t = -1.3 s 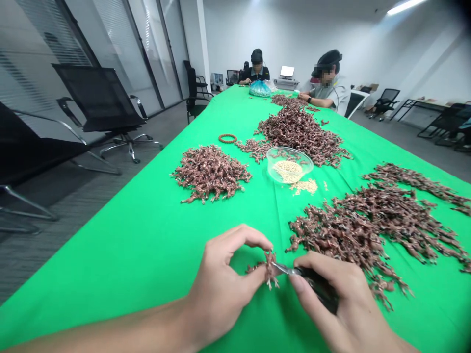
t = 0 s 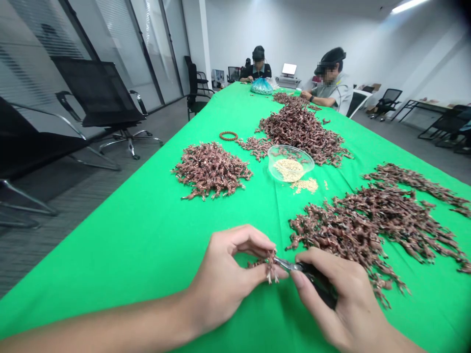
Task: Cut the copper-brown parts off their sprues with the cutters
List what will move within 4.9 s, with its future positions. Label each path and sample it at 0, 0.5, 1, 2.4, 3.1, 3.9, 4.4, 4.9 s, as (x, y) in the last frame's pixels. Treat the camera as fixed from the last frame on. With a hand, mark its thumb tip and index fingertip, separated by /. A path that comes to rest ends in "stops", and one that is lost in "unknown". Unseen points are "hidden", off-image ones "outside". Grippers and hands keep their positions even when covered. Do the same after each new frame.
black-handled cutters: (303, 272) (302, 278) (302, 276) (319, 263) (308, 274) (314, 267) stops
copper-brown plastic part: (271, 266) (269, 266) (267, 268) (266, 245) (268, 259) (282, 261) (287, 264) (287, 267)
left hand: (288, 277)/(276, 256) (269, 257)/(270, 256) (263, 254)/(270, 257) (285, 261)/(272, 242) (295, 293)/(278, 248) (289, 261)/(285, 243) (290, 266)/(288, 243) (290, 267)/(289, 245)
right hand: (298, 276)/(297, 276) (292, 279)/(288, 283) (289, 278)/(295, 295) (310, 270)/(309, 255) (299, 278)/(307, 263) (305, 270)/(309, 258) stops

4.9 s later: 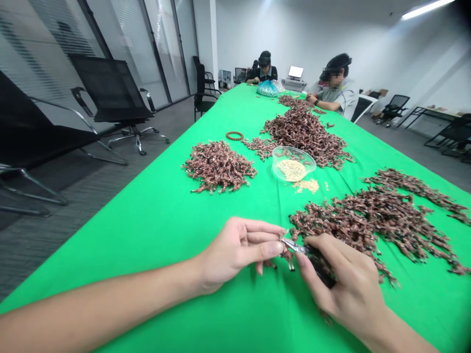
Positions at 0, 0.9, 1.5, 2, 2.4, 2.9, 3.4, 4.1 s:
black-handled cutters: (308, 254) (302, 255) (307, 251) (307, 257) (305, 267) (305, 267) (305, 269) (319, 247)
copper-brown plastic part: (286, 252) (278, 234) (273, 233) (276, 241) (277, 244) (277, 246) (277, 247) (280, 245)
left hand: (289, 250)/(289, 235) (287, 252)/(272, 227) (283, 247)/(268, 219) (287, 253)/(274, 220) (288, 262)/(275, 227) (291, 270)/(276, 231) (291, 272)/(275, 235) (290, 273)/(276, 242)
right hand: (302, 258)/(305, 250) (293, 261)/(296, 275) (300, 256)/(299, 257) (301, 263)/(301, 251) (298, 271)/(305, 252) (298, 271)/(305, 252) (297, 275)/(305, 255) (317, 252)/(310, 247)

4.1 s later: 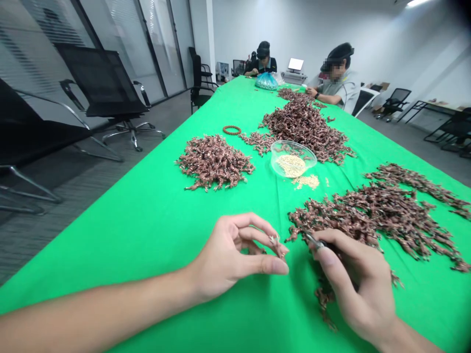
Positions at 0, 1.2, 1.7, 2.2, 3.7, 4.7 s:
black-handled cutters: (320, 248) (310, 259) (304, 271) (304, 272) (366, 212) (389, 215)
copper-brown plastic part: (278, 247) (271, 252) (267, 254) (266, 254) (249, 242) (254, 243)
left hand: (289, 278)/(274, 243) (287, 273)/(279, 248) (292, 282)/(282, 252) (295, 280)/(284, 256) (290, 255)/(272, 246) (288, 255)/(275, 246)
right hand: (318, 254)/(311, 248) (304, 265)/(304, 253) (300, 273)/(306, 257) (299, 276)/(306, 258) (355, 212)/(351, 205) (368, 208)/(364, 202)

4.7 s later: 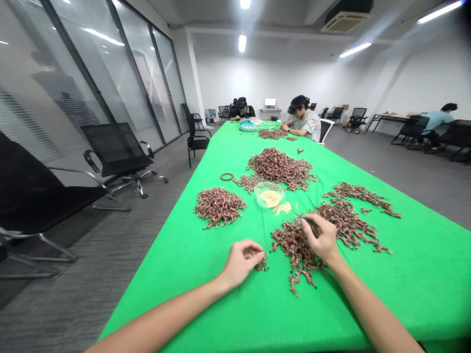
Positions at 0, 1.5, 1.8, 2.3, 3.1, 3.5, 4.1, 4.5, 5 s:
black-handled cutters: (312, 227) (323, 222) (325, 222) (309, 223) (273, 242) (267, 249) (266, 254) stops
copper-brown plastic part: (251, 254) (223, 190) hidden hidden hidden hidden hidden hidden hidden
copper-brown plastic part: (261, 266) (261, 266) (261, 266) (256, 261) (244, 251) (245, 244) (245, 248) (245, 250) (247, 253)
left hand: (267, 256)/(263, 254) (232, 192)/(229, 187) (268, 233)/(269, 228) (258, 267)/(257, 261) (249, 254)/(248, 255) (245, 247)/(246, 243) (248, 258)/(246, 248) (249, 258)/(247, 250) (250, 260)/(250, 254)
right hand: (303, 224)/(302, 221) (315, 220)/(314, 216) (316, 218)/(315, 215) (299, 222)/(300, 225) (269, 245)/(269, 240) (265, 253)/(265, 244) (261, 259)/(264, 245) (261, 258)/(263, 247) (261, 261)/(263, 249)

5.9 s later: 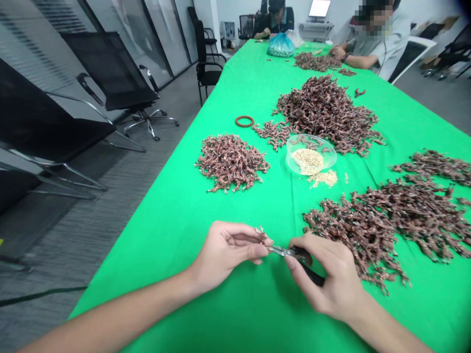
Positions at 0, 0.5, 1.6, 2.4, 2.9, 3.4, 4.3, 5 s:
black-handled cutters: (294, 254) (296, 254) (294, 258) (286, 266) (295, 260) (299, 255) (311, 247) (351, 233)
copper-brown plastic part: (261, 237) (265, 240) (265, 249) (257, 256) (259, 241) (256, 239) hidden hidden
left hand: (271, 253)/(266, 241) (273, 256)/(277, 245) (274, 273)/(268, 249) (283, 296)/(253, 258) (274, 258)/(264, 238) (270, 247)/(264, 232) (225, 145)/(237, 123) (293, 221)/(292, 196)
right hand: (290, 261)/(289, 253) (291, 259)/(291, 247) (288, 259)/(297, 246) (280, 269)/(288, 255) (289, 262)/(297, 248) (295, 260)/(300, 245) (303, 249)/(303, 243) (341, 231)/(338, 226)

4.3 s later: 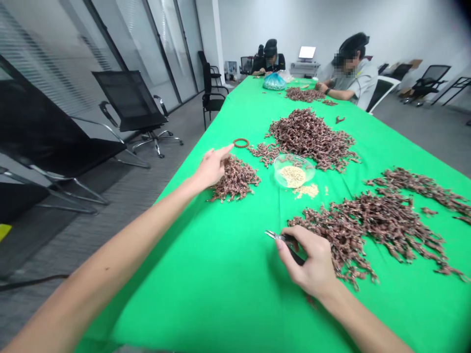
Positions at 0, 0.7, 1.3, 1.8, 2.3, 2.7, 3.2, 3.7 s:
black-handled cutters: (286, 242) (314, 229) (315, 224) (319, 224) (310, 226) (305, 229) (305, 225) (306, 225)
left hand: (223, 163)/(233, 146) (277, 225)/(277, 204) (267, 162)/(262, 149) (270, 148)/(254, 143) (275, 145)/(257, 142) (276, 142)/(260, 141) (277, 130)/(263, 132) (262, 160)/(262, 154)
right hand: (280, 244)/(281, 239) (307, 227)/(306, 224) (308, 224)/(307, 222) (309, 225)/(308, 221) (303, 230)/(302, 222) (298, 234)/(300, 224) (299, 231)/(299, 222) (299, 229)/(298, 222)

